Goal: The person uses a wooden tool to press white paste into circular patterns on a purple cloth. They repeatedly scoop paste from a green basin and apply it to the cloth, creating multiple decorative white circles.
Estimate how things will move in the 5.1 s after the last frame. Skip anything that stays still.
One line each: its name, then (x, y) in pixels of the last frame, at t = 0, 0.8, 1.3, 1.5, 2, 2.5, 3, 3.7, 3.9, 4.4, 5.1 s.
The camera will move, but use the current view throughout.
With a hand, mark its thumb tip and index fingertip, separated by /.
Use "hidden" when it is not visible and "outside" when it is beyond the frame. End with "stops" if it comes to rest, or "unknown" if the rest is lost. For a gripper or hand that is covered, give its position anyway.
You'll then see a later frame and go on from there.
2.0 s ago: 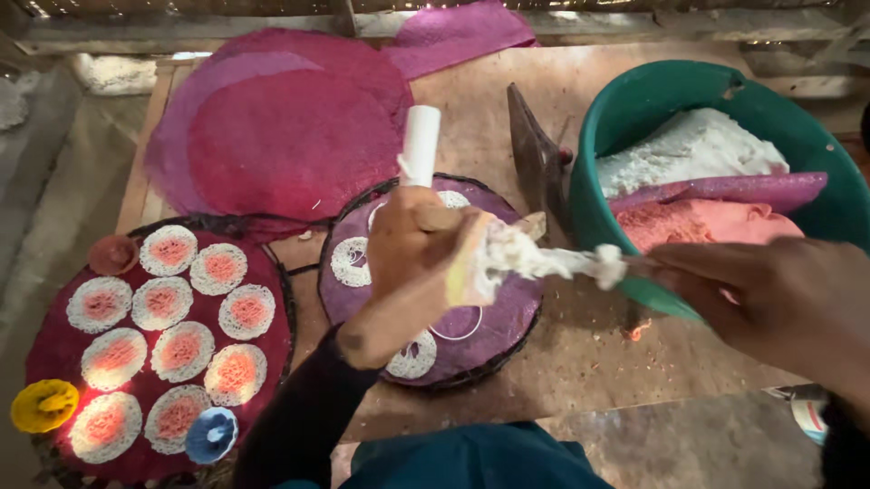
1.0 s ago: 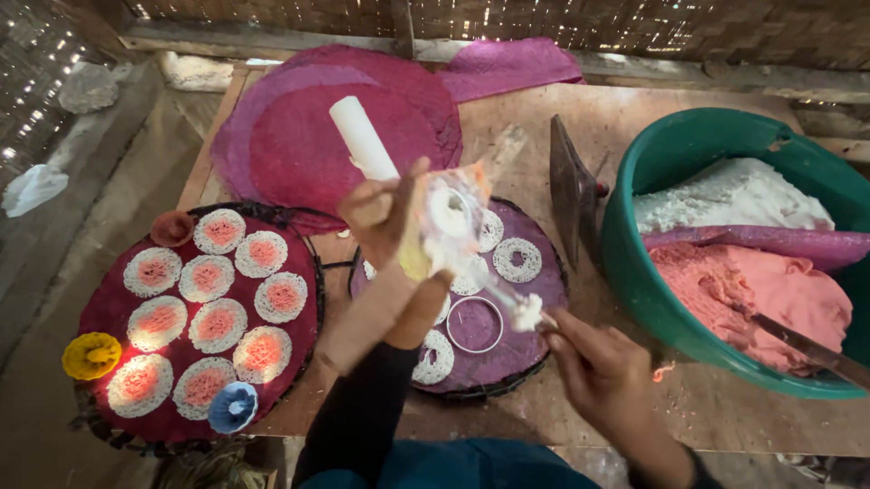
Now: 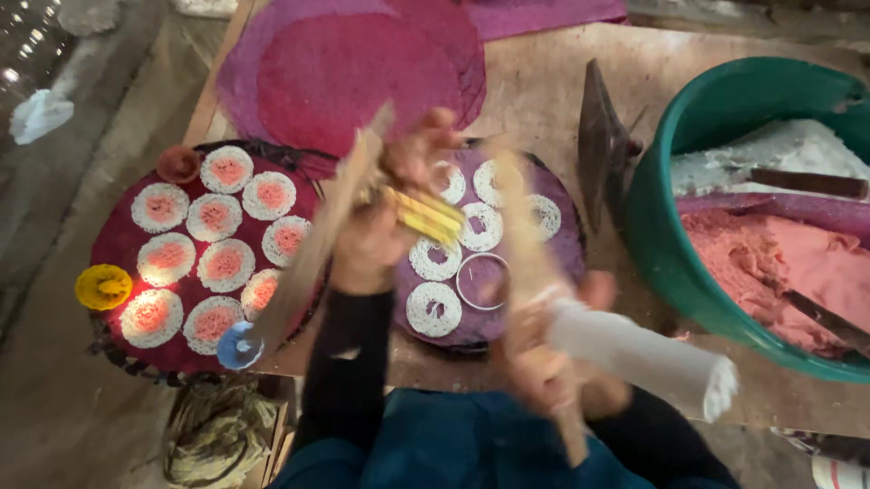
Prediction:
light wooden press with brass nozzle: (435, 251) (525, 357) (579, 244) (632, 199) (641, 251) (683, 315) (677, 322) (516, 301) (482, 296) (449, 297) (468, 293)
round tray with purple cloth: (478, 244) (478, 244) (478, 244) (478, 244) (465, 260) (476, 266) (471, 268) (458, 278) stops
left hand: (453, 213)/(448, 166) (516, 384)/(505, 366) (384, 299)/(337, 270) (385, 320)/(345, 290) (364, 291)/(355, 278) (545, 387)/(542, 360) (551, 361)/(560, 339) (357, 227)/(384, 190) (325, 238)/(360, 220) (335, 244)/(352, 243) (364, 245)/(369, 252)
right hand: (599, 257)/(566, 246) (537, 405)/(573, 310) (558, 326)/(550, 289) (590, 280)/(597, 256) (593, 321)/(595, 304) (627, 389)/(640, 335) (623, 398)/(631, 359) (623, 369)/(577, 341) (595, 319)/(568, 345) (536, 308)/(533, 339) (537, 301)/(575, 333)

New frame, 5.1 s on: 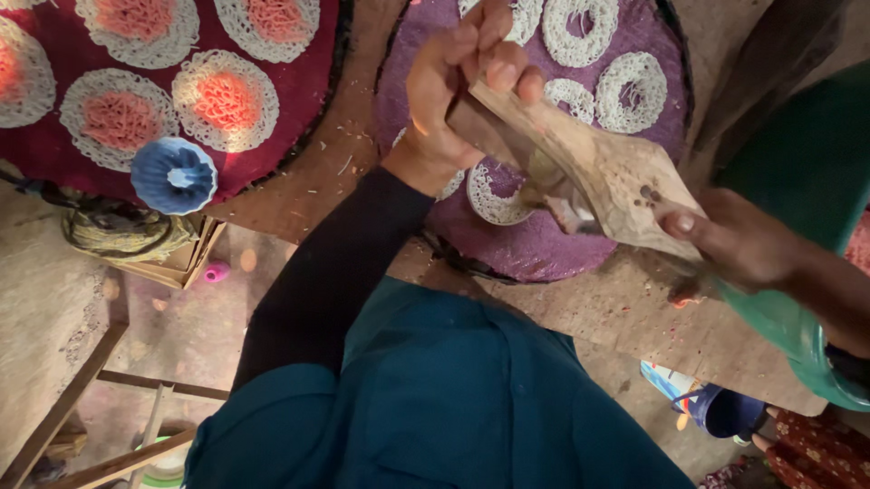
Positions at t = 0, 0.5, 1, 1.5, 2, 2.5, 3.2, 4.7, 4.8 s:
light wooden press with brass nozzle: (585, 170) (538, 170) (681, 166) (414, 99) (450, 122) (741, 206) (743, 183) (578, 221) (586, 218)
white ring mold: (500, 193) (500, 193) (510, 190) (521, 186) (583, 226) (513, 228) stops
round tray with purple cloth: (533, 129) (533, 129) (533, 129) (533, 129) (533, 129) (533, 129) (526, 111) (545, 108) (545, 108)
left hand: (472, 28)/(478, 49) (381, 12)/(389, 19) (598, 181)/(636, 104) (477, 160)/(437, 102) (497, 186)/(462, 116) (559, 276)/(559, 257) (430, 256)/(438, 251) (462, 81)/(468, 126) (469, 82)/(474, 127)
right hand: (659, 209)/(658, 249) (600, 209)/(619, 254) (791, 262)/(669, 242) (524, 225)/(552, 143) (581, 267)/(602, 190) (637, 293)/(635, 260) (652, 280)/(651, 247) (644, 246)/(634, 288) (644, 240)/(651, 285)

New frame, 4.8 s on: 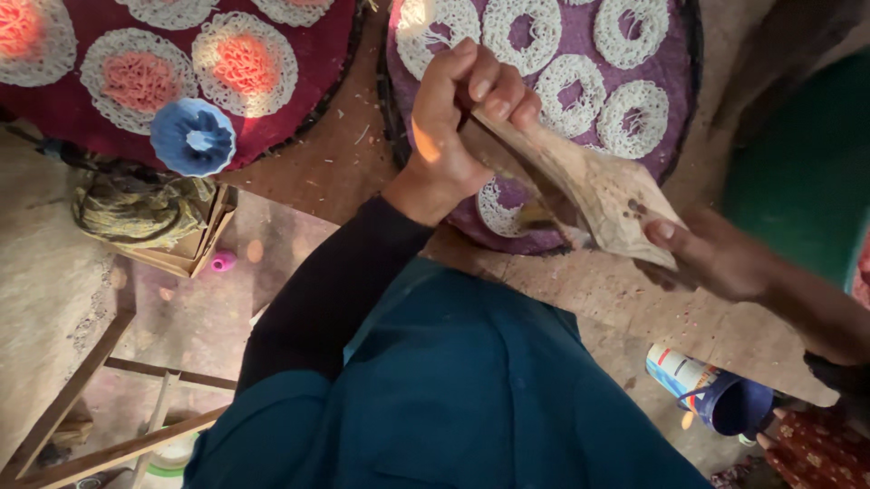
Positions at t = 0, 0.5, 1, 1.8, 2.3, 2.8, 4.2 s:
light wooden press with brass nozzle: (585, 190) (536, 175) (572, 147) (328, 76) (444, 91) outside hidden
dark wooden press: (775, 54) (775, 54) (775, 54) (775, 54) (775, 54) outside (508, 66)
white ring mold: (510, 205) (510, 205) (510, 205) (688, 196) (665, 239) stops
left hand: (462, 43)/(467, 92) (386, 14)/(400, 72) (578, 208)/(596, 144) (387, 110)/(375, 74) (485, 113)/(483, 83) outside outside
right hand: (644, 215)/(651, 263) (594, 209)/(612, 253) (670, 191)/(606, 206) (686, 252)/(749, 149) (702, 165)/(720, 125) (761, 8)/outside (586, 61)/(578, 147)

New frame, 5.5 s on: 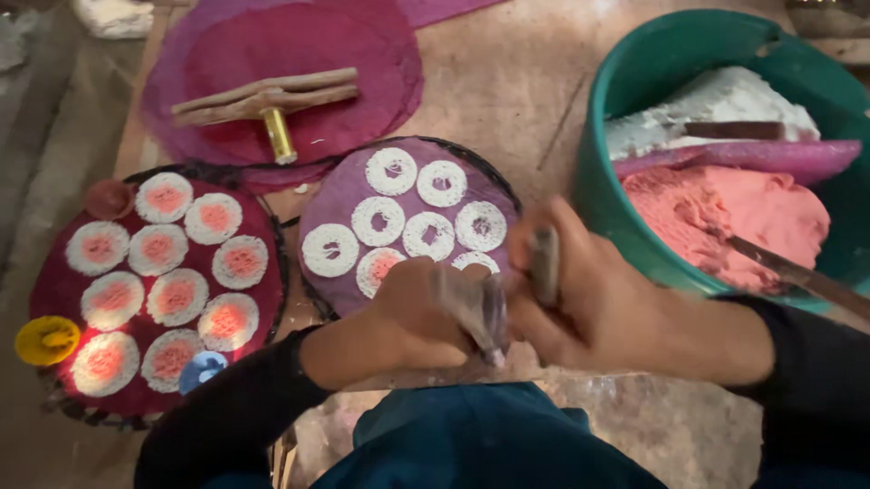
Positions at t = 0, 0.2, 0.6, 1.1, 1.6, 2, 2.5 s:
dark wooden press: (496, 299) (506, 300) (624, 279) (590, 206) (588, 178) (537, 211) (613, 205)
long wooden spatula for pink paste: (795, 274) (795, 274) (795, 274) (840, 309) (780, 199) (743, 202) (792, 285)
left hand: (495, 337)/(472, 303) (496, 359)/(489, 318) (511, 321)/(514, 290) (496, 271)/(508, 249) (481, 266)/(509, 261) (449, 205)/(443, 187) (547, 173)/(534, 153)
right hand: (523, 295)/(532, 258) (594, 323)/(604, 282) (541, 244)/(556, 202) (793, 275)/(806, 280) (743, 192)/(726, 186) (692, 203)/(675, 196) (824, 293)/(797, 263)

